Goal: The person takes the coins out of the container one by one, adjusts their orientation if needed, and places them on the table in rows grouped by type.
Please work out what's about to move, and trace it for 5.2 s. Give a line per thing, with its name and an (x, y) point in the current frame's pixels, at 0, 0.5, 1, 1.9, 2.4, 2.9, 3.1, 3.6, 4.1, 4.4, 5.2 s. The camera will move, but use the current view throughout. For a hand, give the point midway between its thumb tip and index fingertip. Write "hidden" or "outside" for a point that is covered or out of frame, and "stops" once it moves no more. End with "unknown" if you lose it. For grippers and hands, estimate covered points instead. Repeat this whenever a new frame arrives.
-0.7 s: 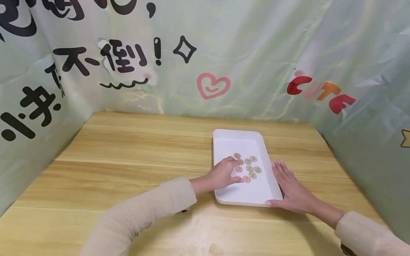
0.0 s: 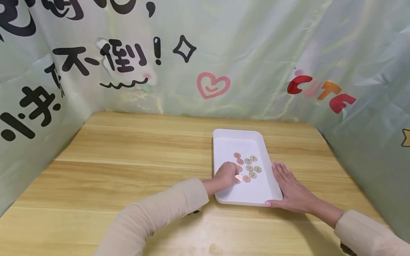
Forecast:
copper coin: (238, 178) (240, 176) (230, 164) (200, 161) stops
copper coin: (240, 169) (240, 169) (240, 169) (240, 169) (240, 169) (240, 169) (240, 169) (240, 169) (240, 169) (240, 169) (235, 161)
left hand: (242, 180) (240, 176) (231, 164) (201, 164) (203, 162) (226, 154) (233, 156) (242, 166) (243, 170) (241, 169) (234, 161)

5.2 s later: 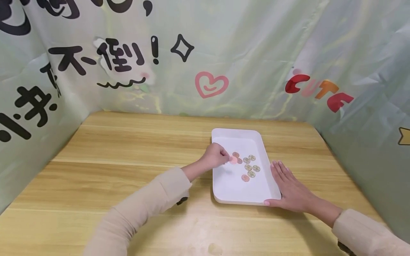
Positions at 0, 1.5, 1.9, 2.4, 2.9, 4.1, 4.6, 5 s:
copper coin: (233, 160) (188, 160) stops
left hand: (232, 160) (188, 163) (188, 162) (207, 155) (238, 160) (250, 179) (246, 176) (243, 172)

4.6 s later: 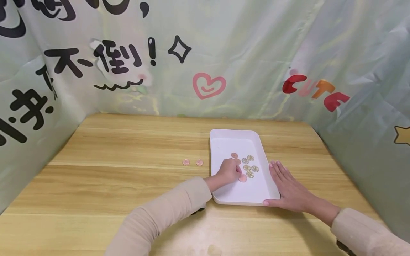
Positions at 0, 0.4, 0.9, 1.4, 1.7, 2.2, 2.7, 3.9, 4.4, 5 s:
copper coin: (243, 178) (242, 173) (229, 165) (212, 158) (199, 157) (177, 158) (173, 161) hidden (173, 162) (173, 162)
left hand: (245, 176) (242, 172) (230, 165) (213, 159) (200, 158) (177, 160) (172, 163) (203, 147) (227, 151) (247, 166)

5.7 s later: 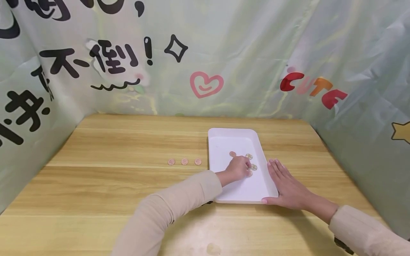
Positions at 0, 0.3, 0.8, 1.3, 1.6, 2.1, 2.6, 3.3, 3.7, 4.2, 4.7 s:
gold coin: (249, 173) (249, 174) (248, 177) (243, 172) (235, 166) (216, 161) (198, 172) (198, 178) stops
left hand: (254, 172) (254, 173) (251, 176) (244, 172) (235, 167) (215, 164) (198, 172) (198, 178) (198, 175) (208, 163) (234, 156)

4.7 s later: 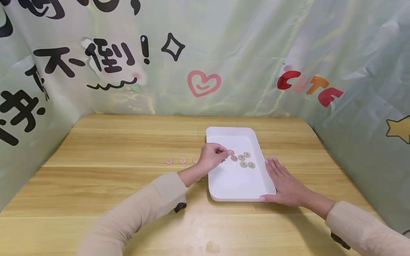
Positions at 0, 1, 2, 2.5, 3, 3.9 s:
gold coin: (243, 164) (244, 165) (245, 167) (240, 163) (227, 161) (188, 172)
left hand: (233, 154) (248, 165) (245, 165) (241, 163) (228, 162) (187, 174)

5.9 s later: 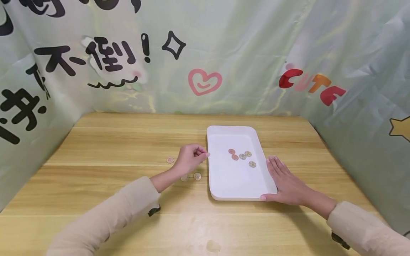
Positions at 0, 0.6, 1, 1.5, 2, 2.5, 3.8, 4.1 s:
gold coin: (252, 164) (252, 164) (252, 164) (252, 164) (253, 165) (253, 169) (245, 172) (242, 167)
left hand: (211, 156) (240, 153) (253, 155) (255, 159) (256, 163) (257, 170) (246, 171) (242, 166)

